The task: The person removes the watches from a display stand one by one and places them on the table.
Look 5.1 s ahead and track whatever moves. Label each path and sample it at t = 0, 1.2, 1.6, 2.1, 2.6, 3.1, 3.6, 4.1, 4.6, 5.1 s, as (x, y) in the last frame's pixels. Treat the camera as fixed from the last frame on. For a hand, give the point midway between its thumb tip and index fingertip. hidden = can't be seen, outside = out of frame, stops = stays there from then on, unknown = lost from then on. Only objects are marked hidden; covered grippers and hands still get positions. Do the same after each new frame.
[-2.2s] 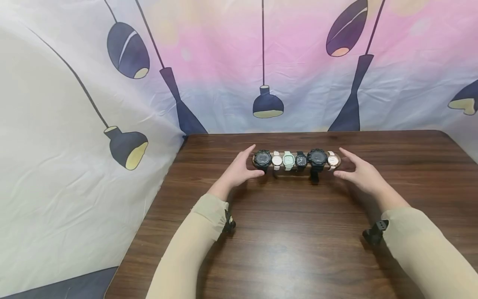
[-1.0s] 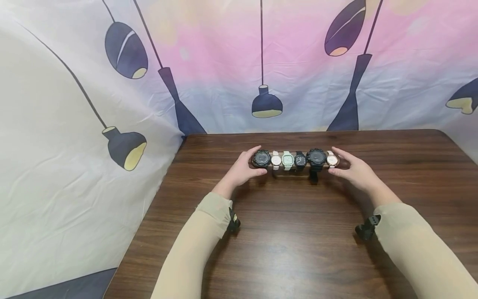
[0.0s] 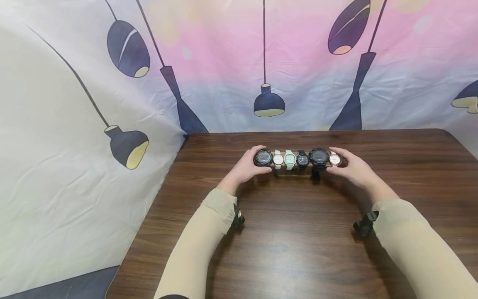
round black digital sports watch: (263, 158) (260, 157) (259, 157) (259, 157) (257, 157) (255, 158) (253, 159) (250, 161) (250, 163) (252, 170)
left hand: (263, 158) (259, 159) (259, 159) (259, 159) (256, 159) (255, 159) (252, 159) (249, 161) (248, 164) (251, 172)

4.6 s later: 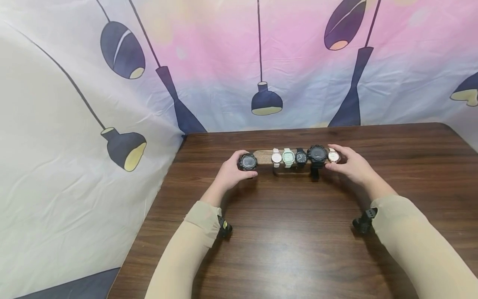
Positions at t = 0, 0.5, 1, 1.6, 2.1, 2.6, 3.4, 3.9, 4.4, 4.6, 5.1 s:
round black digital sports watch: (248, 162) (250, 169) (259, 175) (276, 182) (289, 185) (295, 186) (307, 189) (311, 189) (315, 191) stops
left hand: (247, 163) (249, 171) (258, 177) (275, 184) (289, 187) (295, 187) (308, 191) (312, 191) (316, 192) stops

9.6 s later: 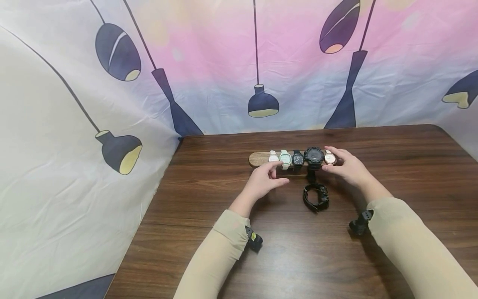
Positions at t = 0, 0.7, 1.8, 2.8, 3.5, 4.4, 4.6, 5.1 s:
left hand: (281, 172) (272, 166) (263, 158) (269, 161) (270, 161) (270, 160) (269, 160) (264, 161)

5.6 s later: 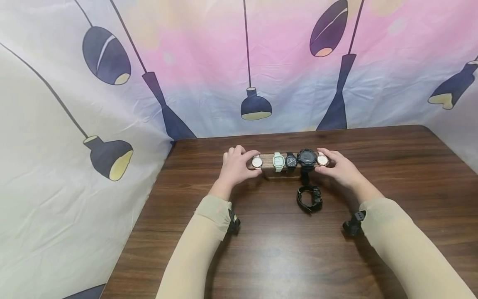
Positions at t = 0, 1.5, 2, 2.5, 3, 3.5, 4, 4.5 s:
small round white watch with white strap: (257, 162) (248, 162) (245, 162) (244, 162) (244, 162) (242, 163) stops
left hand: (255, 163) (247, 163) (244, 163) (243, 162) (244, 162) (243, 163) stops

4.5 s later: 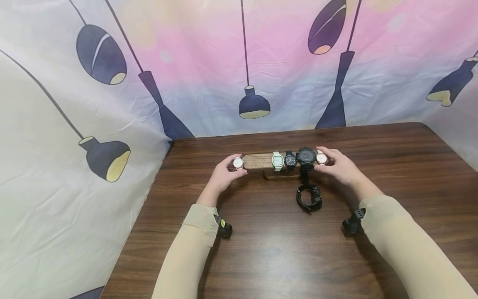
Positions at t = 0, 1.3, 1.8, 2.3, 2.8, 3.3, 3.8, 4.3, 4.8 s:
small round white watch with white strap: (238, 163) (233, 167) (236, 169) (245, 173) (253, 176) (259, 178) (266, 183) (271, 187) (277, 190)
left hand: (238, 163) (231, 165) (235, 170) (243, 174) (251, 180) (256, 180) (263, 185) (268, 188) (274, 193)

